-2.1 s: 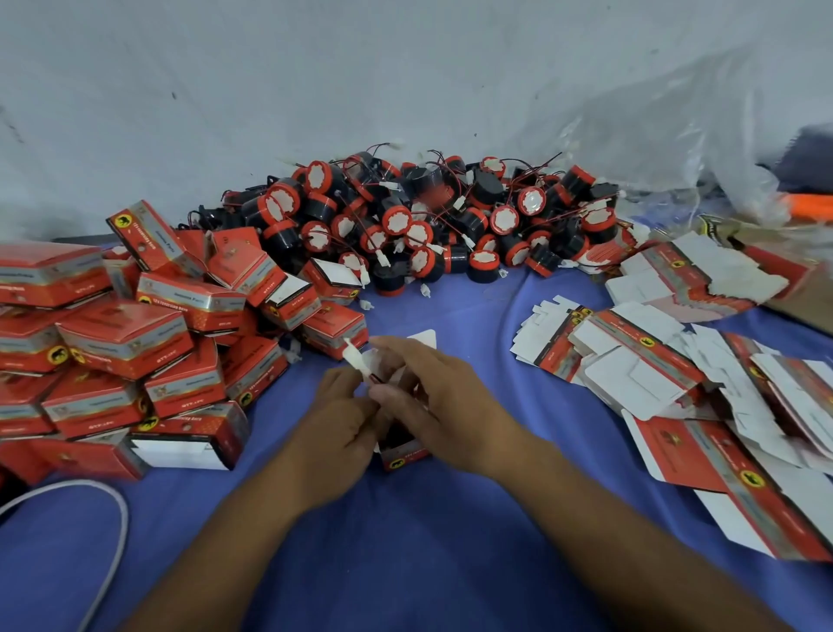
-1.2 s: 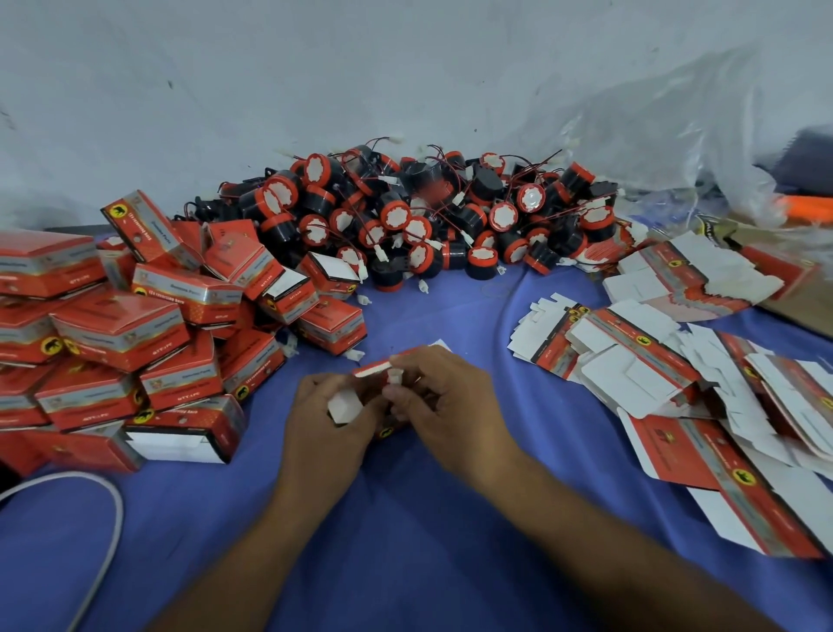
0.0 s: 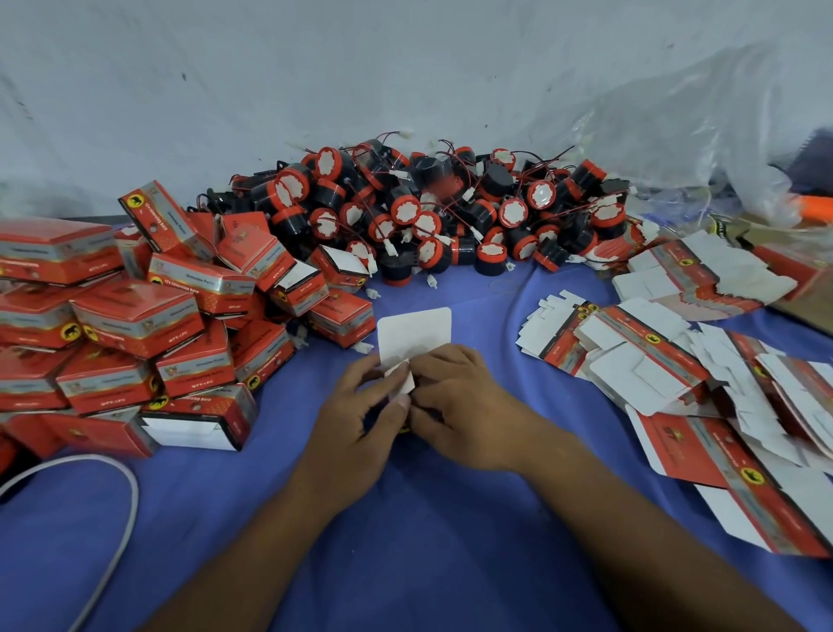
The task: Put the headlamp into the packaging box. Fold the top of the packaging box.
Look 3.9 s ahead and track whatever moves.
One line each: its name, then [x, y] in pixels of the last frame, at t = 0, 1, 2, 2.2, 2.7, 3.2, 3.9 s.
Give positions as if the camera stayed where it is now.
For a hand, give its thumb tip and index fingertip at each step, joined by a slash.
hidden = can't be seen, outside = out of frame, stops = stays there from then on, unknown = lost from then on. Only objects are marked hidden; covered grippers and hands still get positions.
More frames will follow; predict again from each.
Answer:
red packaging box: [409, 397] [420, 408] [423, 417] [423, 416] [420, 413] [399, 407] [228, 193]
left hand: [401, 393]/[414, 360] [395, 396]/[402, 343] [406, 395]/[416, 372] [405, 398]/[412, 371] [404, 410]/[416, 377] [382, 392]/[394, 375] [371, 391]/[376, 409]
right hand: [407, 404]/[413, 417] [435, 385]/[448, 359] [432, 384]/[415, 372] [433, 393]/[414, 372] [432, 398]/[408, 374] [407, 433]/[402, 372] [297, 255]/[312, 227]

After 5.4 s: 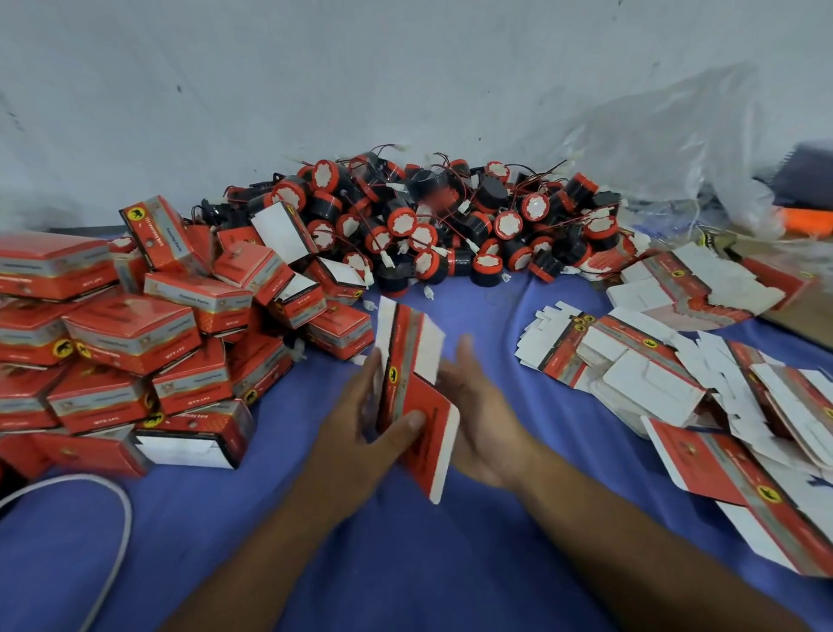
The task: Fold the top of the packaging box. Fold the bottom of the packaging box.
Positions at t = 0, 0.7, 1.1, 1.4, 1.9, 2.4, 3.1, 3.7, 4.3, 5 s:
red packaging box: [411, 384] [399, 405] [390, 395] [398, 405] [388, 405] [401, 402] [407, 392] [413, 419] [420, 416] [418, 413]
left hand: [424, 406]/[386, 351] [385, 384]/[370, 338] [348, 360]/[358, 367] [355, 376]/[365, 366] [330, 356]/[385, 377] [359, 380]/[397, 379] [378, 386]/[386, 366] [380, 397]/[388, 369] [448, 436]/[446, 393] [448, 441]/[415, 360]
right hand: [449, 335]/[387, 354] [396, 413]/[388, 348] [416, 395]/[396, 373] [402, 439]/[367, 381] [399, 420]/[389, 361] [393, 421]/[439, 305] [419, 371]/[405, 337] [418, 366]/[417, 398] [427, 353]/[400, 378] [412, 377]/[388, 372]

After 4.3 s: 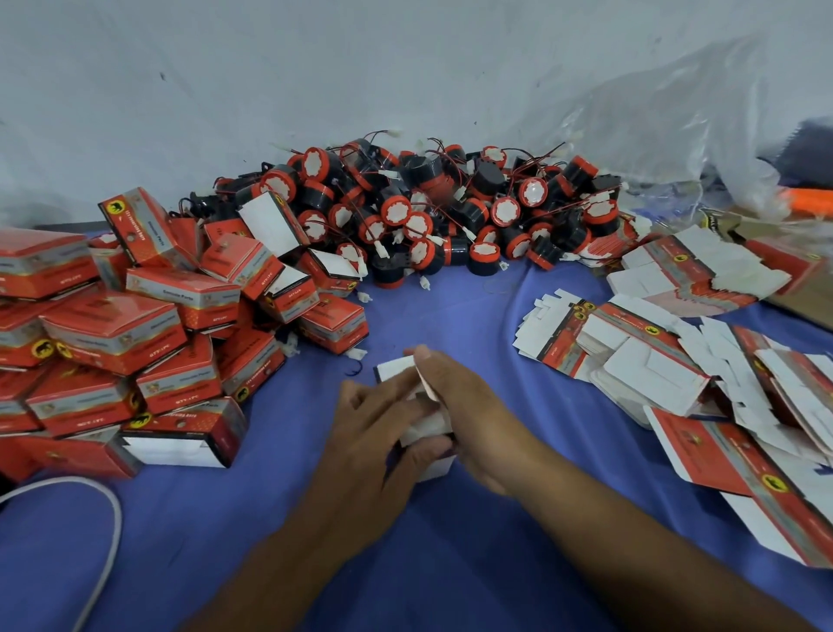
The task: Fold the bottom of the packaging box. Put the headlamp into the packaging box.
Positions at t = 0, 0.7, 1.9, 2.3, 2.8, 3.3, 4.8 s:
red packaging box: [414, 410] [412, 408] [417, 408] [407, 406] [393, 374] [403, 389] [391, 398]
left hand: [443, 431]/[441, 386] [443, 436]/[408, 354] [438, 442]/[405, 357] [427, 437]/[398, 356] [413, 423]/[389, 341] [387, 428]/[373, 386] [390, 420]/[375, 395]
right hand: [420, 346]/[393, 372] [404, 371]/[380, 366] [412, 396]/[404, 337] [410, 382]/[400, 329] [401, 401]/[401, 317] [420, 395]/[415, 355] [409, 262]/[423, 244]

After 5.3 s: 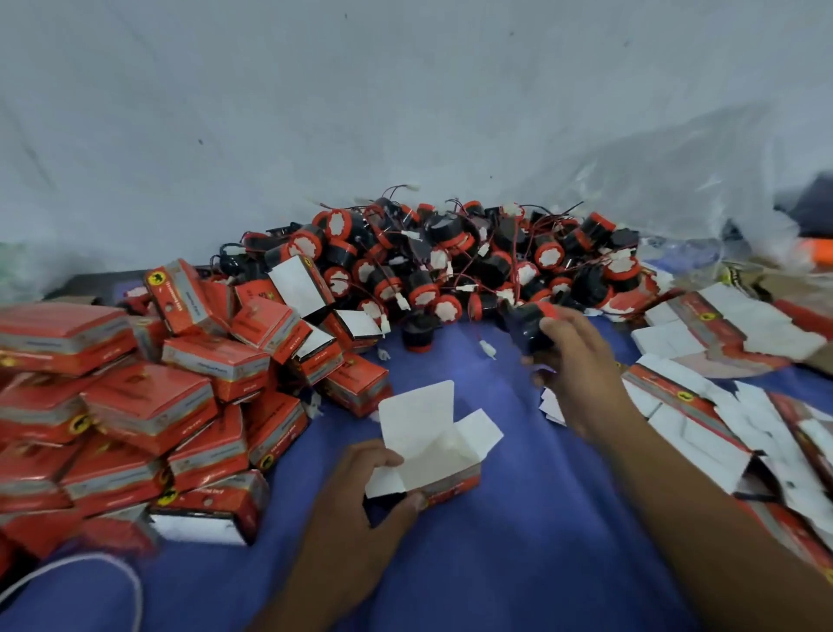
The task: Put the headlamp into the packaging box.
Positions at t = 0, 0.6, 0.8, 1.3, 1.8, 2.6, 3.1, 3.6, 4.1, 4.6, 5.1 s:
red packaging box: [429, 469] [436, 478] [433, 483] [433, 507] [436, 507] [428, 509] [428, 512] [427, 503] [429, 499] [444, 496] [464, 486]
red and black headlamp: [531, 326] [446, 441] [443, 461] [450, 495] [445, 503] hidden hidden hidden hidden hidden [476, 481]
left hand: [420, 500]/[404, 464] [413, 482]/[416, 455] [399, 472]/[424, 461] [413, 479]/[427, 473] [409, 479]/[394, 447] [398, 466]/[384, 449] [399, 462]/[415, 454] [400, 474]/[416, 452] [403, 483]/[411, 441] [437, 491]/[438, 452] [445, 488]/[452, 474]
right hand: [540, 321]/[529, 316] [460, 459]/[448, 446] [452, 467]/[456, 477] [418, 459]/[421, 429] [438, 445]/[433, 465] [424, 483]/[414, 449] [418, 481]/[406, 449] [407, 511]/[403, 514] [425, 522]/[415, 510] [437, 519]/[433, 514] [515, 409]/[525, 411]

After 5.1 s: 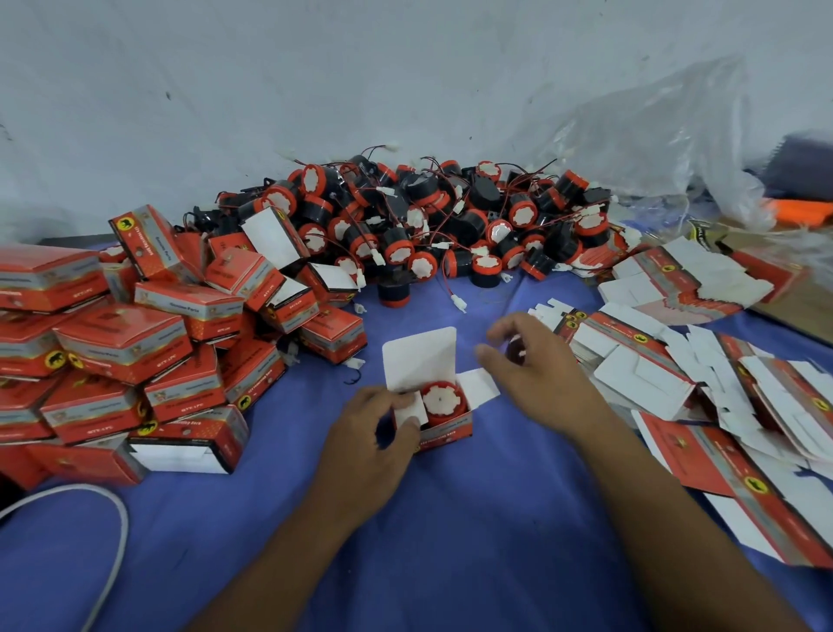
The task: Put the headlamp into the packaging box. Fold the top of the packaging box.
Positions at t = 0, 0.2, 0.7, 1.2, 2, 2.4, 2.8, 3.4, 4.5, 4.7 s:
red packaging box: [429, 414] [423, 418] [423, 421] [421, 421] [415, 423] [413, 413] [412, 414] [411, 414] [229, 228] [180, 242]
left hand: [412, 418]/[418, 403] [408, 419]/[399, 404] [403, 427]/[413, 392] [411, 435]/[407, 388] [404, 426]/[400, 387] [406, 445]/[413, 405] [403, 439]/[402, 403] [404, 441]/[409, 416] [343, 409]/[351, 392] [337, 412]/[347, 397]
right hand: [478, 346]/[487, 348] [476, 359]/[480, 356] [433, 423]/[411, 390] [424, 414]/[412, 383] [423, 404]/[400, 377] [420, 413]/[395, 382] [419, 408]/[396, 383] [419, 417]/[394, 383] [252, 258]/[249, 216] [207, 266]/[203, 210]

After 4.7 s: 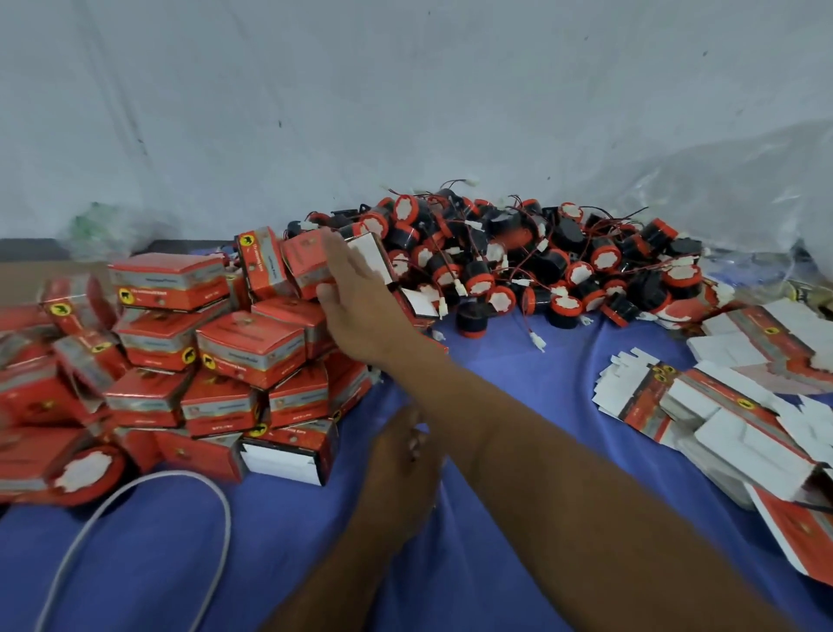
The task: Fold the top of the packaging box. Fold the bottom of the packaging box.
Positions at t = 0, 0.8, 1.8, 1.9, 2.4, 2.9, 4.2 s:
red packaging box: [310, 261] [334, 266] stops
red packaging box: hidden [747, 417] [491, 406] [498, 423] [502, 481] [501, 478] [503, 458]
left hand: [426, 439]/[436, 425] [445, 438]/[460, 444] [462, 433]/[435, 368] [488, 439]/[462, 375] [558, 500]/[513, 391] [555, 515]/[486, 405] [511, 451]/[481, 383]
right hand: [326, 285]/[328, 233] [720, 408]/[714, 414] [555, 390]/[506, 395] [539, 420]/[512, 375] [488, 518]/[498, 386] [493, 524]/[507, 382] [543, 427]/[544, 390]

